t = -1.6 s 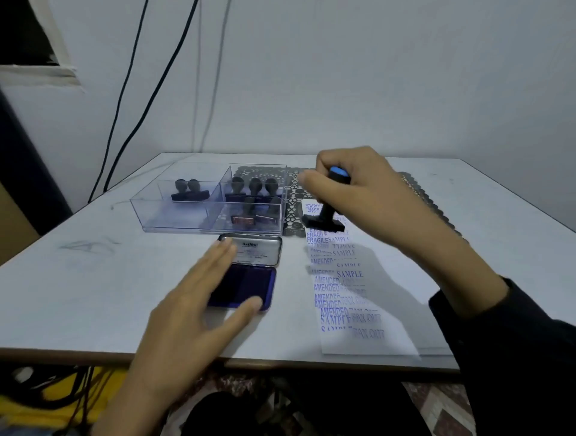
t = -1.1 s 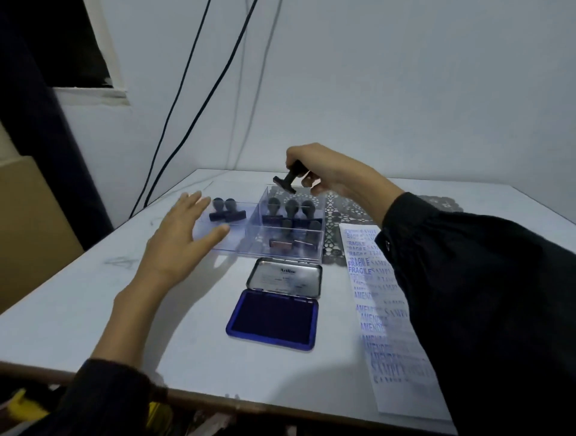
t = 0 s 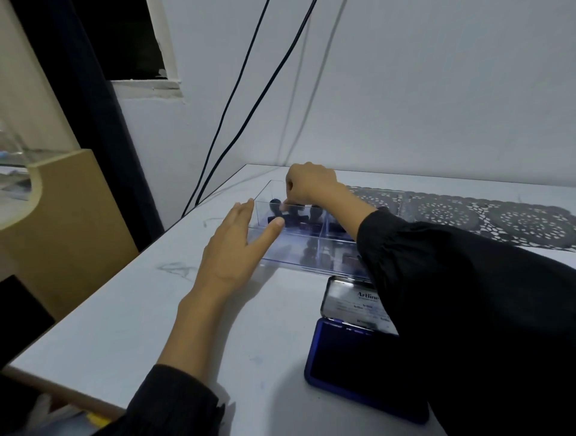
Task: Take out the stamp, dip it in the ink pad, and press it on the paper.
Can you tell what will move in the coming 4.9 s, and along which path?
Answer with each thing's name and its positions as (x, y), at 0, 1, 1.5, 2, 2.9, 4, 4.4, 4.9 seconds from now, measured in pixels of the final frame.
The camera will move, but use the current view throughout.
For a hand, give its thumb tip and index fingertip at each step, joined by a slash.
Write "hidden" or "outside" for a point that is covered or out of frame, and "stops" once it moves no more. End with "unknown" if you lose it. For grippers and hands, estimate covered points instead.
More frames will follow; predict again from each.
black rubber stamp with blue top: (292, 214) (385, 325) (361, 326) (449, 291) outside (500, 236) (504, 237) outside
left hand: (280, 219)/(252, 194) (337, 348)/(292, 259) (393, 420)/(338, 292) (394, 428)/(336, 291) (565, 305)/(506, 237) (526, 287)/(467, 243) (529, 286)/(467, 243) outside/(526, 246)
right hand: (289, 196)/(292, 188) (334, 293)/(380, 309) (330, 301)/(359, 311) (343, 332)/(360, 338) (531, 213)/(569, 219) (486, 217)/(492, 227) (488, 217)/(495, 228) (530, 151)/(560, 173)

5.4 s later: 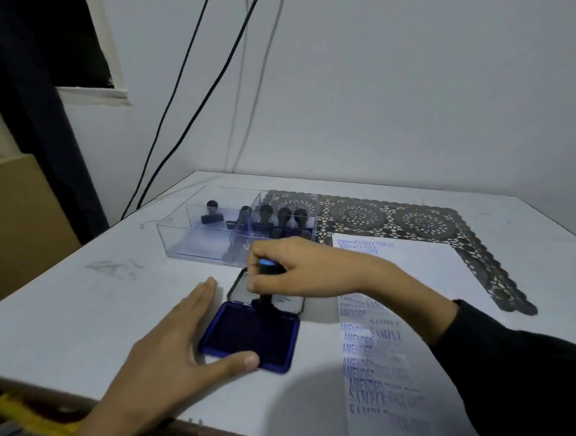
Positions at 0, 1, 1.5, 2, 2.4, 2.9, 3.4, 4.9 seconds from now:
black rubber stamp with blue top: (266, 288) (324, 246) (351, 226) (388, 229) (386, 235) (387, 237) (366, 211) (254, 300)
left hand: (255, 365)/(220, 264) (268, 371)/(240, 277) (358, 348)/(303, 237) (414, 287)/(368, 247) (412, 285)/(368, 245) (405, 280)/(367, 245) (283, 309)/(262, 248) (262, 367)/(234, 268)
right hand: (248, 281)/(258, 279) (218, 307)/(236, 314) (340, 218)/(346, 219) (372, 214)/(391, 223) (375, 219)/(387, 227) (376, 220)/(389, 230) (348, 186)/(362, 204) (234, 286)/(250, 292)

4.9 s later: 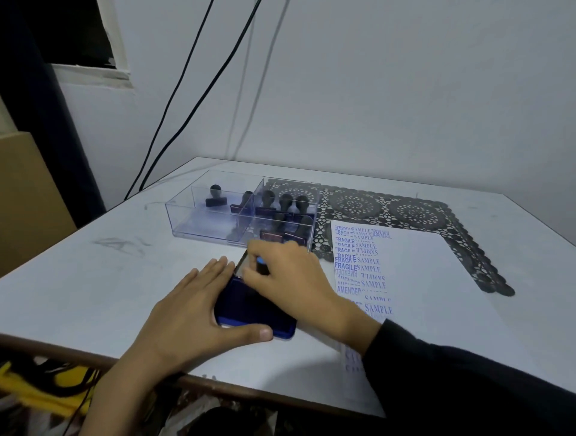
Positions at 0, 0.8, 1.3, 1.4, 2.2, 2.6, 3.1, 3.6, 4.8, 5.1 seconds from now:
black rubber stamp with blue top: (262, 274) (391, 218) (383, 228) (382, 228) (368, 188) (268, 267) (303, 243) (336, 219) (393, 204) (371, 187)
left hand: (274, 328)/(243, 245) (412, 282)/(377, 244) (414, 288)/(379, 245) (413, 287)/(378, 245) (290, 301)/(262, 236) (282, 333)/(249, 248) (288, 335)/(264, 277) (313, 317)/(285, 237) (392, 311)/(370, 246) (282, 303)/(261, 239)
right hand: (244, 262)/(258, 267) (379, 202)/(396, 211) (375, 212)/(386, 222) (375, 211)/(383, 221) (355, 166)/(369, 180) (243, 248)/(267, 261) (241, 266)/(254, 276) (319, 196)/(330, 213) (389, 182)/(397, 198) (362, 160)/(374, 177)

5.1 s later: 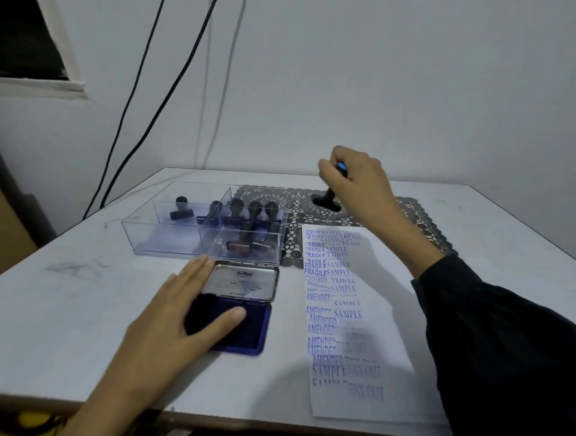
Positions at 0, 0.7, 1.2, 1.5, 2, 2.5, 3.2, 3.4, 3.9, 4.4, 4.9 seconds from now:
black rubber stamp with blue top: (332, 190) (216, 283) (262, 258) (287, 244) (324, 224) (359, 224) (361, 195) (321, 204) (213, 286) hidden hidden
left hand: (239, 321)/(221, 252) (227, 349)/(202, 266) (229, 347)/(207, 273) (230, 350)/(211, 275) (314, 333)/(290, 255) (384, 332)/(349, 272) (295, 317)/(268, 246) (234, 326)/(206, 257) (245, 360)/(228, 286) (242, 355)/(226, 290) (246, 353)/(229, 291)
right hand: (322, 163)/(334, 180) (201, 263)/(215, 273) (202, 272)/(212, 278) (203, 280)/(214, 283) (304, 206)/(323, 218) (349, 212)/(360, 221) (353, 179)/(363, 188) (307, 182)/(317, 195) (193, 266)/(208, 276) (199, 273)/(211, 283) (195, 275)/(211, 286)

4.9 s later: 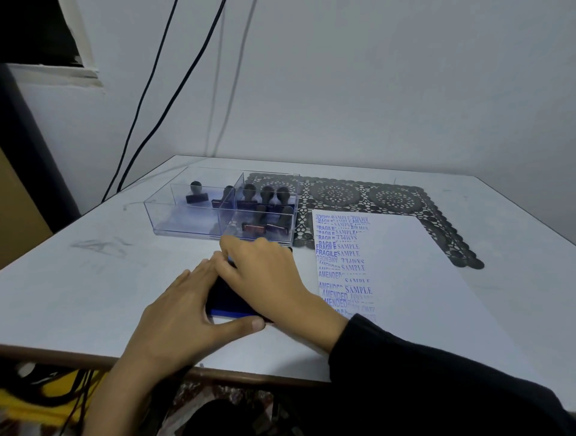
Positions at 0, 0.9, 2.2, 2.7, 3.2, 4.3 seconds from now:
black rubber stamp with blue top: hidden (363, 219) (378, 181) (285, 227) (233, 264) (359, 214)
left hand: (269, 317)/(249, 264) (374, 289)/(341, 241) (349, 293)/(315, 227) (244, 312)/(207, 241) (246, 315)/(218, 246) (337, 294)/(311, 229)
right hand: (217, 250)/(233, 259) (355, 198)/(367, 214) (372, 162)/(383, 174) (267, 203)/(283, 223) (221, 241)/(229, 251) (347, 196)/(359, 209)

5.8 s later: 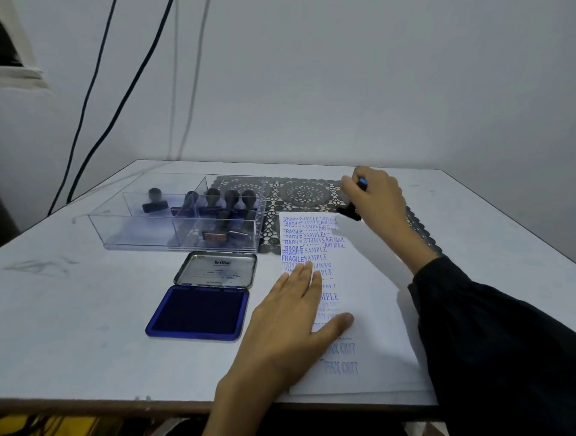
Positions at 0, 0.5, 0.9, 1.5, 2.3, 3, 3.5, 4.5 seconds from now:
black rubber stamp with blue top: (355, 200) (320, 204) (252, 165) (162, 169) (154, 199) (158, 203) stops
black rubber stamp with blue top: (155, 200) (155, 200) (155, 200) (155, 200) (149, 186) (144, 173) (161, 163) (196, 280)
left hand: (349, 304)/(322, 252) (344, 301)/(324, 247) (224, 234)/(216, 192) (159, 211)/(124, 177) (158, 209)/(130, 178) (154, 211)/(130, 179) (151, 214)/(130, 182) (194, 337)/(166, 253)
right hand: (349, 179)/(359, 195) (310, 182)/(324, 198) (242, 146)/(255, 160) (161, 161)/(177, 158) (144, 182)/(160, 175) (134, 170)/(157, 163) (153, 153)/(162, 159) (175, 273)/(189, 272)

